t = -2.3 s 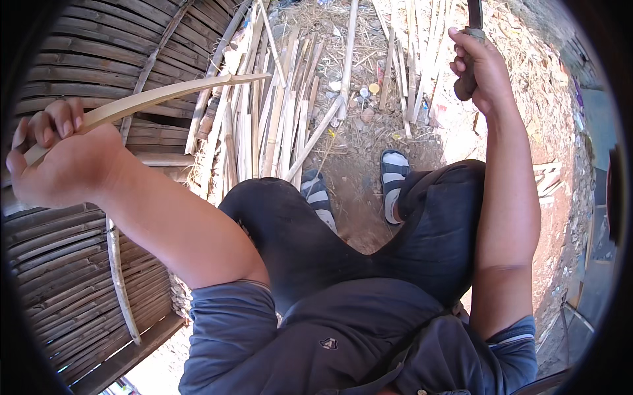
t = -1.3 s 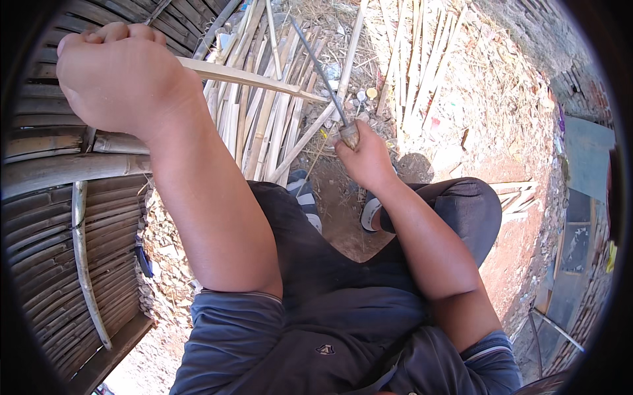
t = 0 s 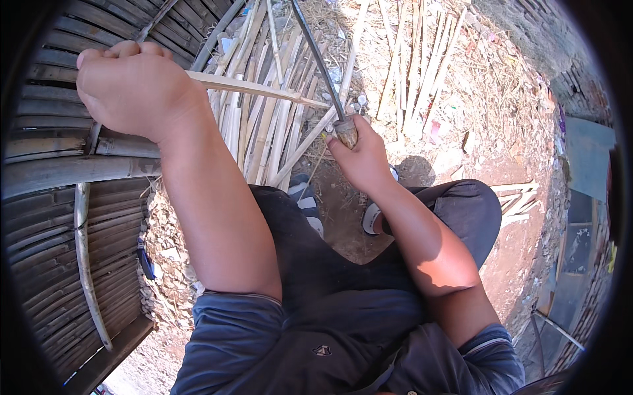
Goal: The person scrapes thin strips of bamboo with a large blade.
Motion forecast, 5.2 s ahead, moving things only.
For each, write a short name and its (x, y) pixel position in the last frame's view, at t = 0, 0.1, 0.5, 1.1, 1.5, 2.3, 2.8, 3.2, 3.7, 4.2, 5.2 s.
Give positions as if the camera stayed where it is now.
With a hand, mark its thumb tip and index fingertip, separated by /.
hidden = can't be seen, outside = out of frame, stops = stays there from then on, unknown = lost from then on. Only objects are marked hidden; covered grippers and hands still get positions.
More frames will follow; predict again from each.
long pale bamboo strip: (245, 87) (245, 86) (244, 85) (250, 84) (248, 85) (261, 81) (255, 83) (251, 81) (261, 78) stops
machete with wooden handle: (326, 79) (338, 63) (317, 89) (351, 63) (325, 100) (338, 73) (338, 61) (309, 103) (312, 105) (335, 78) (315, 106)
left hand: (109, 64)/(115, 62) (108, 61)/(115, 59) (114, 59)/(118, 62) (119, 52)/(123, 58) (113, 56)/(120, 60) outside/(137, 28) outside/(126, 40) outside/(125, 38) outside/(133, 33) outside/(131, 30) outside/(129, 15)
right hand: (330, 142)/(342, 127) (333, 133)/(345, 117) (330, 146)/(340, 133) (340, 126)/(351, 121) (330, 149)/(344, 142) (332, 142)/(341, 127) (333, 130)/(345, 117) (326, 154)/(339, 142) (329, 158)/(339, 143) (329, 145)/(341, 131) (327, 154)/(342, 148)

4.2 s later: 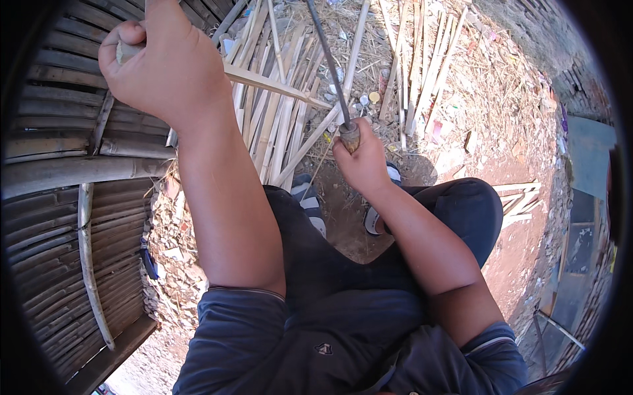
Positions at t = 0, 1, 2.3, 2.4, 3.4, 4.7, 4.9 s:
machete with wooden handle: (335, 79) (316, 108) (316, 112) (316, 107) (356, 61) (319, 113) (323, 108)
left hand: outside/(134, 35) outside/(132, 20) outside/(125, 10) outside/(125, 9) outside/(125, 4) (138, 8)/(129, 11) outside/(135, 3)
right hand: (331, 146)/(342, 132) (329, 154)/(344, 148) (331, 163)/(340, 152) (331, 161)/(340, 151) (347, 131)/(353, 123) (336, 162)/(344, 149) (337, 153)/(336, 151)

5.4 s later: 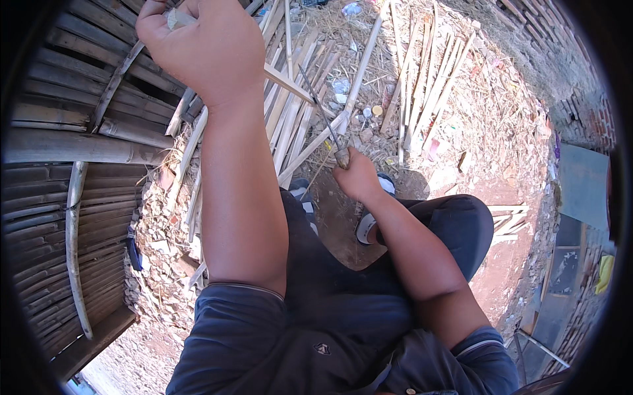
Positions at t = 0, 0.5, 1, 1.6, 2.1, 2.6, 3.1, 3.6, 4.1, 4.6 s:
long pale bamboo strip: (283, 81) (292, 85) (298, 84) (290, 88) (289, 84) (286, 80) (286, 82) (291, 83) (281, 85) (285, 82)
machete with wooden handle: (325, 118) (361, 81) (334, 116) (327, 126) (365, 73) (332, 115) (327, 122) (328, 113) (363, 75) (353, 124)
right hand: (339, 168)/(346, 159) (351, 155)/(358, 144) (339, 165)/(340, 163) (342, 171)/(351, 162) (350, 146)/(359, 131) (339, 165)/(342, 162) (340, 172)/(348, 159) (343, 167)/(351, 154) (350, 145)/(353, 137) (347, 164)/(351, 163)

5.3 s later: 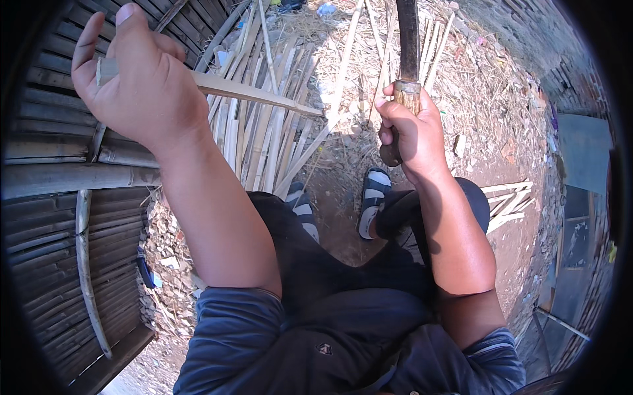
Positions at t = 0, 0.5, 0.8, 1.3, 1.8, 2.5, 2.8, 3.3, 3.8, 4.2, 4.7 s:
long pale bamboo strip: (237, 90) (217, 65) (258, 55) (378, 96) (398, 90) (422, 51) (407, 34) (290, 14) (288, 10) (312, 19) (318, 20)
machete with wooden handle: (408, 41) (398, 48) (391, 32) (450, 55) (474, 71) (467, 34) outside outside (382, 5) (432, 1) (380, 15)
right hand: (377, 105)/(383, 93) (370, 97)/(372, 91) (357, 75)/(358, 74) (409, 85)/(410, 86) (429, 88)/(432, 91) (397, 71)/(409, 70) (386, 58)/(399, 56) (399, 64)/(410, 62) (397, 79)/(402, 63) (440, 63)/(425, 60) (413, 80)/(397, 76)

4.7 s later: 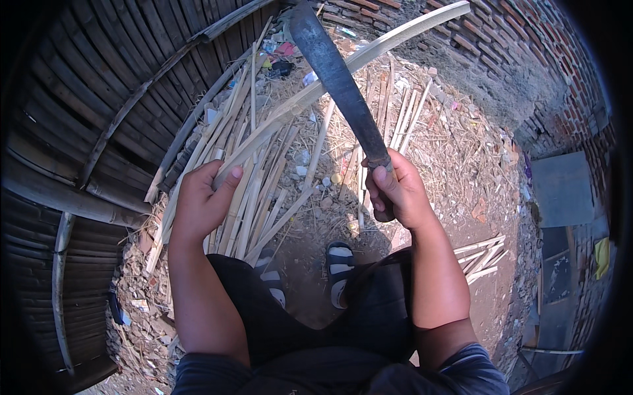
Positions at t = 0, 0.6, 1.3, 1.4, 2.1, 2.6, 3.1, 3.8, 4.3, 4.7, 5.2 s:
long pale bamboo strip: (297, 104) (284, 88) (240, 76) (244, 76) (244, 76) (247, 77) (252, 80) (268, 90) (291, 112) (290, 115) (303, 136)
machete with wooden handle: (351, 104) (369, 99) (331, 117) (329, 118) (327, 120) (331, 117) (332, 115) (335, 118) (335, 119) (333, 121) (323, 132)
left hand: (240, 168)/(233, 177) (232, 161)/(222, 174) (215, 153)/(206, 156) (216, 153)/(205, 155) (215, 151)/(208, 158) (216, 151)/(204, 170) (217, 153)/(205, 171) (228, 158)/(212, 180) (246, 166)/(226, 183) (246, 168)/(227, 180) (258, 174)/(243, 178)
right hand: (373, 168)/(362, 161) (398, 160)/(378, 164) (380, 181)/(364, 183) (379, 182)/(363, 184) (379, 183)/(362, 186) (383, 182)/(365, 185) (383, 179)/(366, 182) (377, 175)/(359, 180) (373, 167)/(355, 177) (369, 165)/(352, 179) (359, 168)/(341, 186)

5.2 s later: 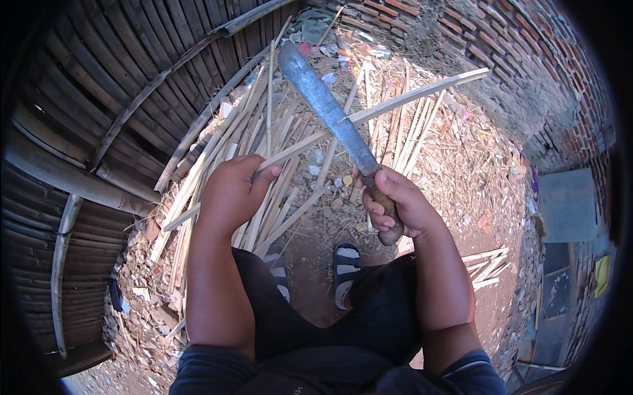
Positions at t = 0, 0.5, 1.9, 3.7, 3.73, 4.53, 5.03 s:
long pale bamboo strip: (324, 134) (321, 131) (275, 85) (306, 111) (305, 111) (314, 109) (315, 109)
machete with wooden handle: (345, 132) (346, 126) (380, 113) (398, 103) (405, 100) (373, 116) (371, 116)
left hand: (278, 168)/(261, 172) (273, 170)/(257, 174) (240, 152)/(234, 168) (248, 158)/(231, 168) stops
right hand: (378, 169)/(359, 186) (366, 179)/(364, 172) (418, 165)/(430, 146) (427, 156)/(441, 142) (428, 155)/(443, 142) (405, 165)/(419, 149) (405, 163)/(421, 147)

